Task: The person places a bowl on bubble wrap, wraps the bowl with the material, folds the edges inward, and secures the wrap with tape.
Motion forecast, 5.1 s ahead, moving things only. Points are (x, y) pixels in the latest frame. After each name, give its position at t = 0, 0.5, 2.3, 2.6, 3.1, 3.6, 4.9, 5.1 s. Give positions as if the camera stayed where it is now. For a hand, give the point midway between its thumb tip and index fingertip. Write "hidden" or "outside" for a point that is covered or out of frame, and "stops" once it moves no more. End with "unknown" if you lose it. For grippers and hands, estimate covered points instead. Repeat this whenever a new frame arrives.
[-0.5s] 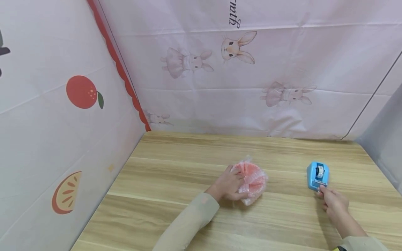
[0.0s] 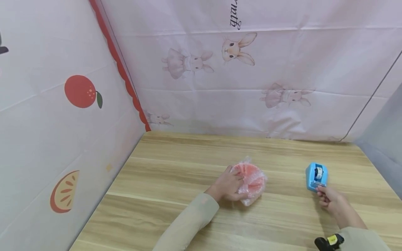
piece of clear tape: (308, 182) (296, 180) hidden hidden hidden hidden hidden hidden

